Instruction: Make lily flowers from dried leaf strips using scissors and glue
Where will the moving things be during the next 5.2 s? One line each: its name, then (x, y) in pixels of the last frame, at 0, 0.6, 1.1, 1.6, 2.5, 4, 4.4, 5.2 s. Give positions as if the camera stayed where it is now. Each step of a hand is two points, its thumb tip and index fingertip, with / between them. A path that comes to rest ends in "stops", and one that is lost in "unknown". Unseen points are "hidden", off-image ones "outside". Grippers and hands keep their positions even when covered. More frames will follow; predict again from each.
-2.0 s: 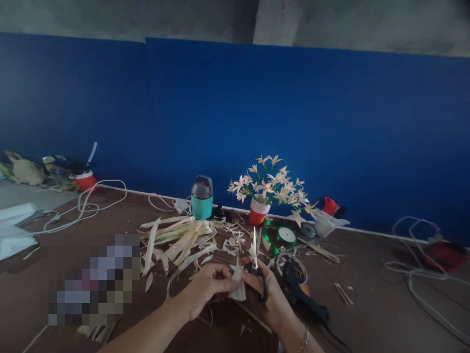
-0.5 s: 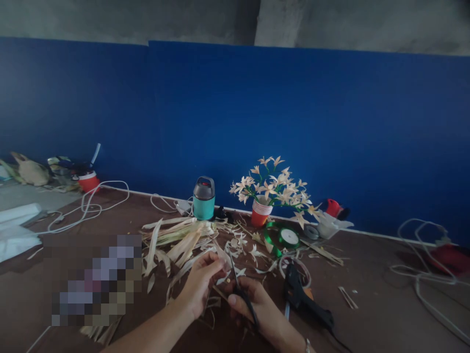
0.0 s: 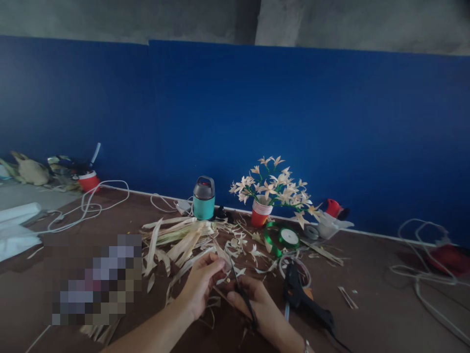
left hand: (227, 262)/(219, 268) (227, 261)/(217, 265) (227, 260)/(219, 262) (227, 260)/(219, 261) (226, 261)/(219, 262) (226, 260)/(218, 267) (224, 258)/(222, 257) (225, 262)/(222, 266)
right hand: (227, 295)/(228, 293) (227, 292)/(230, 295) (228, 293)/(232, 297) (227, 295)/(234, 297) stops

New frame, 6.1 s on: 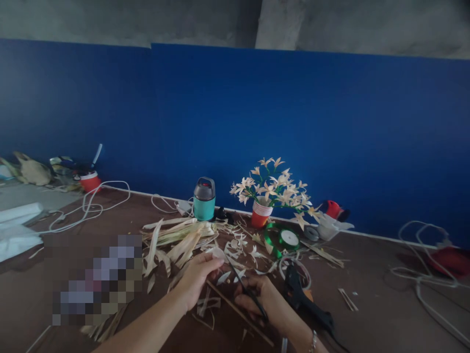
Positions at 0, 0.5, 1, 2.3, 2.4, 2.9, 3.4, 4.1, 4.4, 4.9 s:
small dried leaf piece: (218, 254) (218, 256) (219, 256) (219, 258) (219, 258) (220, 259) (220, 259) (221, 262) (220, 263) (232, 278)
left hand: (224, 260)/(222, 267) (229, 262)/(222, 271) (227, 263)/(225, 269) (226, 266)/(224, 271) (224, 264)/(223, 270) (224, 264)/(221, 273) (225, 261)/(222, 270) (225, 266)/(222, 273) (225, 266)/(220, 267) (234, 291)/(232, 285)
right hand: (232, 301)/(238, 299) (230, 301)/(237, 300) (230, 302)/(238, 302) (234, 306)/(239, 304) (233, 305)/(238, 303) (233, 304)/(238, 305) (232, 304)/(239, 303) (234, 306)/(239, 306) (234, 306)/(239, 307) (235, 288)/(238, 269)

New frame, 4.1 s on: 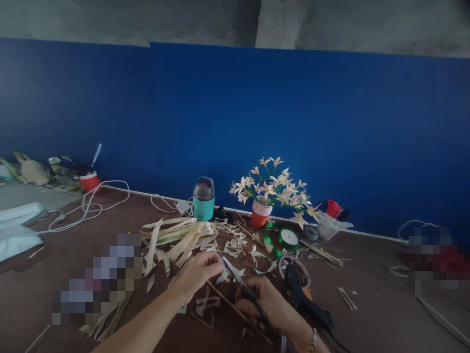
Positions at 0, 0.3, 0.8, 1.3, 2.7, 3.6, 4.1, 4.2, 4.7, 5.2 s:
black-handled scissors: (242, 284) (242, 285) (249, 284) (254, 277) (238, 287) stops
small dried leaf piece: (220, 262) (220, 262) (231, 277) (239, 274) (226, 268) (224, 266) (223, 264) (223, 264) (223, 264) (222, 268)
left hand: (225, 266)/(221, 272) (224, 266)/(220, 267) (233, 290)/(232, 284) (240, 279)/(233, 285) (227, 267)/(225, 272) (228, 263)/(225, 272) (226, 265)/(224, 273) stops
right hand: (234, 305)/(238, 305) (234, 305)/(238, 306) (234, 287)/(237, 269) (236, 278)/(242, 266) (228, 305)/(226, 297) (229, 298)/(232, 301) (229, 298)/(233, 301) (229, 298)/(233, 300) (228, 302)/(233, 302) (230, 304)/(233, 305)

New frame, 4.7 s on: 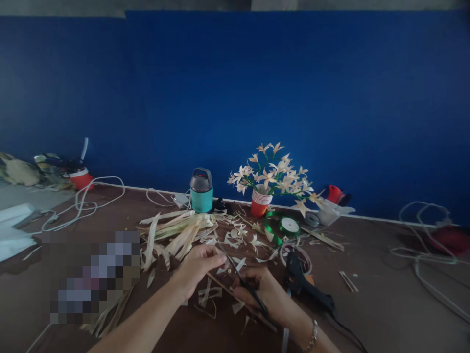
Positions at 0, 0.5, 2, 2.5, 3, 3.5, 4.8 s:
black-handled scissors: (241, 279) (241, 280) (257, 248) (250, 245) (246, 246) (246, 245) (239, 254)
small dried leaf piece: (223, 256) (223, 260) (236, 253) (233, 254) (226, 254) (230, 258) (219, 240)
right hand: (230, 292)/(235, 292) (232, 294)/(235, 295) (243, 252)/(242, 241) (240, 254)/(237, 244) (240, 256)/(236, 246) (233, 256)/(232, 244) (227, 263)/(227, 258)

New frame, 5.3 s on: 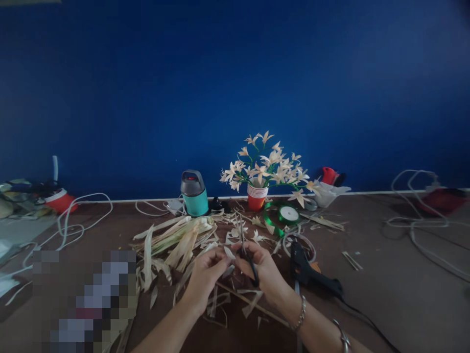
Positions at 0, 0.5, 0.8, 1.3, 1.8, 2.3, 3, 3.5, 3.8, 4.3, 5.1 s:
black-handled scissors: (245, 253) (244, 254) (235, 266) (234, 266) (234, 266) (234, 266) (234, 265) (234, 267) (234, 268) (250, 256) (254, 254)
small dried leaf piece: (228, 253) (228, 254) (221, 249) (220, 248) (219, 247) (218, 246) (217, 247) (217, 249) (216, 250) (214, 248) (226, 246)
left hand: (232, 257)/(229, 266) (230, 256)/(231, 262) (222, 248)/(221, 255) (222, 249)/(221, 256) (221, 248)/(220, 256) (220, 248)/(219, 256) (220, 248)/(218, 257) (220, 249)/(215, 258) (219, 250)/(214, 258) (218, 250)/(215, 256) (225, 250)/(224, 249)
right hand: (232, 261)/(232, 250) (231, 263)/(233, 253) (226, 278)/(229, 272) (224, 280)/(227, 273) (224, 280)/(227, 277) (223, 281)/(227, 277) (225, 281)/(226, 279) (224, 282)/(228, 282) (223, 282)/(228, 283) (239, 260)/(242, 257) (257, 266)/(256, 251)

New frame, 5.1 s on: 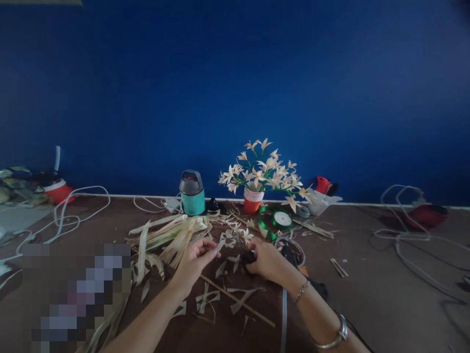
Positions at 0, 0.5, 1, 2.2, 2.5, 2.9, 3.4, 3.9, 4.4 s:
small dried leaf piece: (220, 245) (224, 248) (226, 254) (213, 237) (208, 233) (194, 230) (212, 246) stops
thin wooden stick: (237, 300) (237, 300) (237, 300) (237, 300) (229, 296) (231, 268) (233, 262) (240, 267) (250, 268)
left hand: (219, 249)/(217, 248) (221, 253)/(220, 254) (224, 257)/(221, 256) (212, 244)/(211, 249) (208, 240)/(208, 243) (196, 236)/(196, 236) (217, 248)/(219, 251) (217, 252)/(216, 260) (219, 250)/(216, 261)
right hand: (248, 267)/(249, 253) (253, 242)/(250, 250) (229, 256)/(228, 257) (247, 240)/(247, 252) (230, 297)/(225, 290) (231, 270)/(227, 273) (222, 257)/(218, 237) (230, 263)/(213, 247) (234, 268)/(217, 244)

